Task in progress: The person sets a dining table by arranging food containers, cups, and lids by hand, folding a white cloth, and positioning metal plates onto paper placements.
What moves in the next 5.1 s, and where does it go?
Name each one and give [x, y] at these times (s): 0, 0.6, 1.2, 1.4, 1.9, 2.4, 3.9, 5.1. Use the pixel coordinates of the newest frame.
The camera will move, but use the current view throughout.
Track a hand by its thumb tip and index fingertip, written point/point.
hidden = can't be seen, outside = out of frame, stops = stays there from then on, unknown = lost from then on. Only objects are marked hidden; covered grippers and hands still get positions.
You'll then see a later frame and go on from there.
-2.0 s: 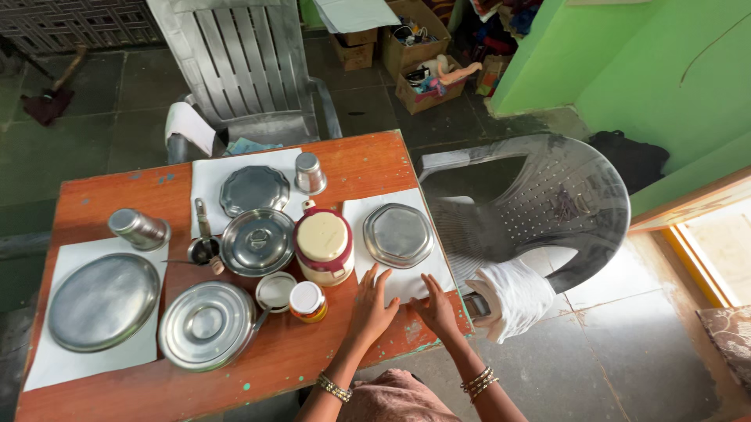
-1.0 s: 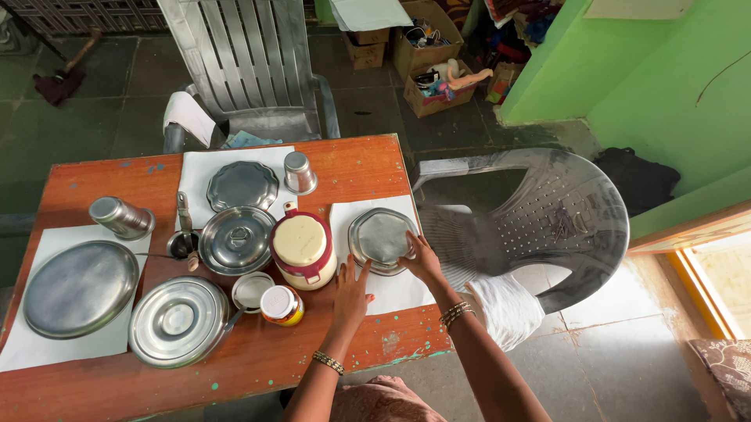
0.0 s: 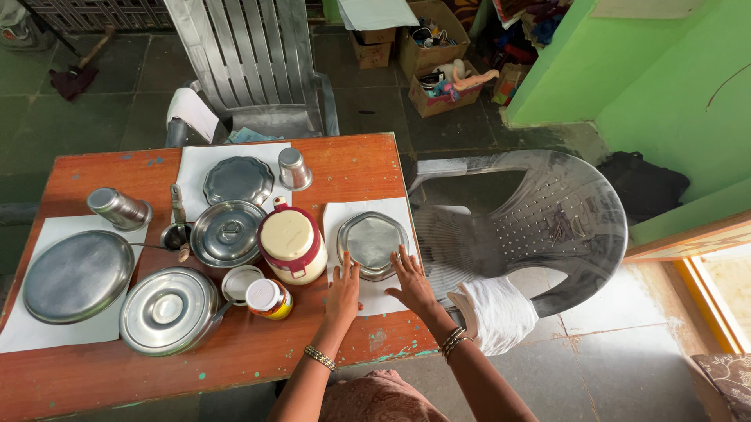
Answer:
left hand: [359, 308]/[354, 263] [353, 298]/[356, 264] [361, 306]/[357, 264] [374, 283]/[377, 257] [338, 243]/[319, 212] [323, 243]/[314, 210] [318, 250]/[300, 204] [315, 264]/[294, 210]
right hand: [386, 294]/[394, 253] [397, 298]/[395, 255] [399, 289]/[396, 250] [400, 286]/[396, 249] [414, 278]/[406, 247] [339, 233]/[351, 202] [303, 238]/[323, 210] [299, 258]/[311, 231]

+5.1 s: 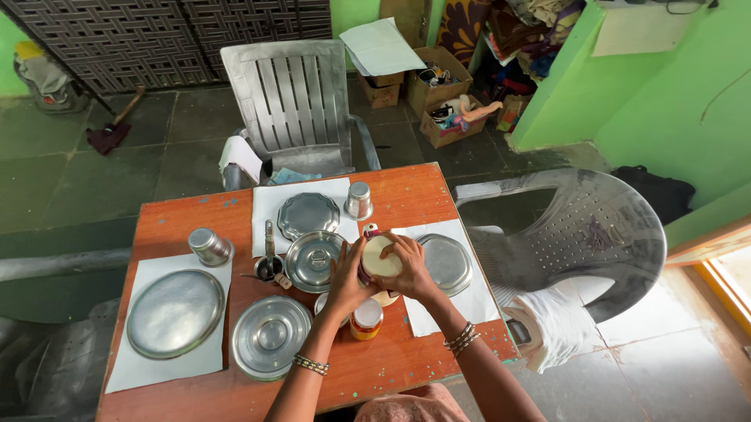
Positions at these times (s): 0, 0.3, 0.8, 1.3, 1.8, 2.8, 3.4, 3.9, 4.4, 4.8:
left hand: [385, 288]/[363, 238] [384, 289]/[360, 239] [383, 289]/[358, 241] [406, 275]/[371, 238] [398, 279]/[378, 237] [396, 281]/[385, 235] [393, 284]/[382, 236] [393, 281]/[373, 238] [397, 276]/[368, 239] [401, 271]/[370, 239]
right hand: [374, 282]/[384, 256] [373, 285]/[381, 257] [376, 308]/[401, 242] [380, 302]/[408, 248] [380, 300]/[409, 247] [382, 302]/[410, 249] [395, 299]/[405, 245] stops

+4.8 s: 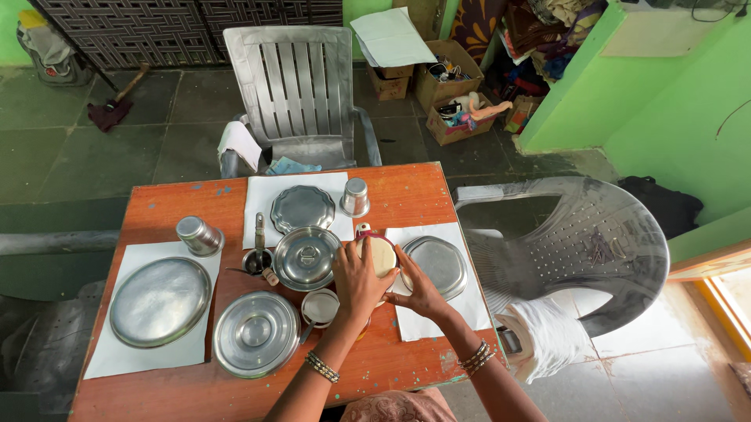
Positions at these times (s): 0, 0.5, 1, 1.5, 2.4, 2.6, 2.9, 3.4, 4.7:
left hand: [396, 271]/[365, 238] [398, 273]/[365, 239] [393, 279]/[375, 237] [385, 284]/[381, 235] [379, 286]/[385, 240] [377, 287]/[385, 244] [375, 287]/[387, 244] [379, 286]/[386, 244] [390, 280]/[375, 239]

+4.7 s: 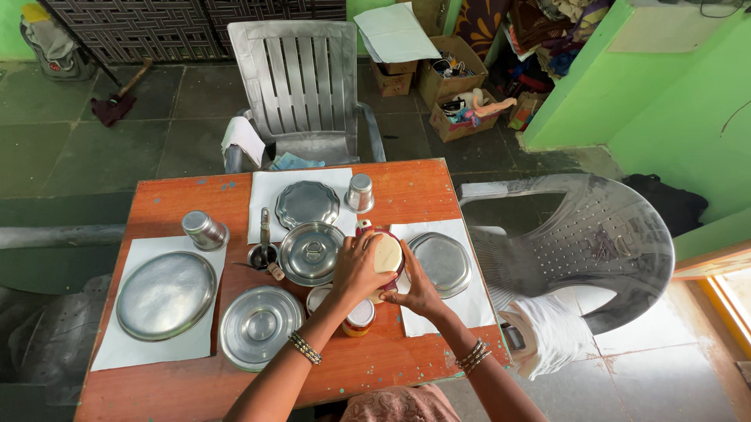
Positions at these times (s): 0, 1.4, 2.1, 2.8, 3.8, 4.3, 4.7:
left hand: [393, 276]/[379, 235] [398, 276]/[378, 234] [386, 279]/[387, 231] [403, 267]/[370, 227] [409, 262]/[392, 233] [394, 277]/[398, 242] [389, 279]/[402, 244]

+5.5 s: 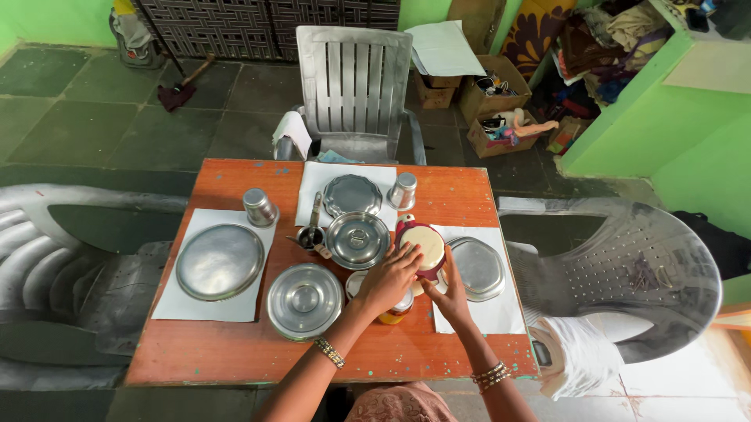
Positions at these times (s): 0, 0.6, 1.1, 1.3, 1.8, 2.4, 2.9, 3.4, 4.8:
left hand: [415, 276]/[421, 255] [320, 290]/[309, 290] [313, 299]/[304, 275] [313, 298]/[304, 274] [305, 295]/[288, 273] [307, 294]/[281, 274] [308, 296]/[297, 274] [306, 303]/[308, 280] [234, 304]/[231, 281]
right hand: [421, 282]/[448, 247] [379, 286]/[382, 257] [317, 302]/[316, 279] [318, 302]/[315, 279] [312, 304]/[316, 271] [315, 303]/[318, 270] [319, 306]/[324, 276] [315, 328]/[313, 298] [239, 309]/[240, 286]

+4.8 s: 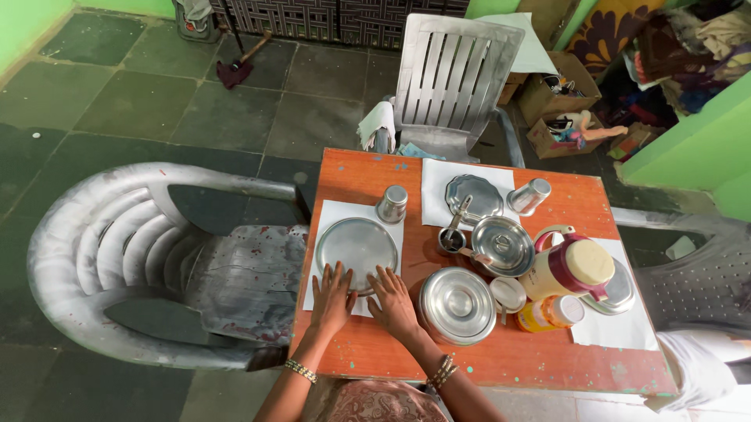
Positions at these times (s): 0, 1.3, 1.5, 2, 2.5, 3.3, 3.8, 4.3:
left hand: [354, 293]/[349, 269] [346, 296]/[348, 275] [347, 296]/[348, 274] [345, 294]/[347, 273] [353, 287]/[347, 275] [444, 271]/[437, 245] [537, 315]/[551, 287] [542, 322]/[551, 282]
right hand: [370, 299]/[370, 276] [381, 219]/[380, 199] [387, 215]/[385, 208] [388, 230]/[390, 219] [403, 254]/[404, 235] [528, 276]/[530, 257] [572, 305]/[576, 286] [551, 323]/[572, 282]

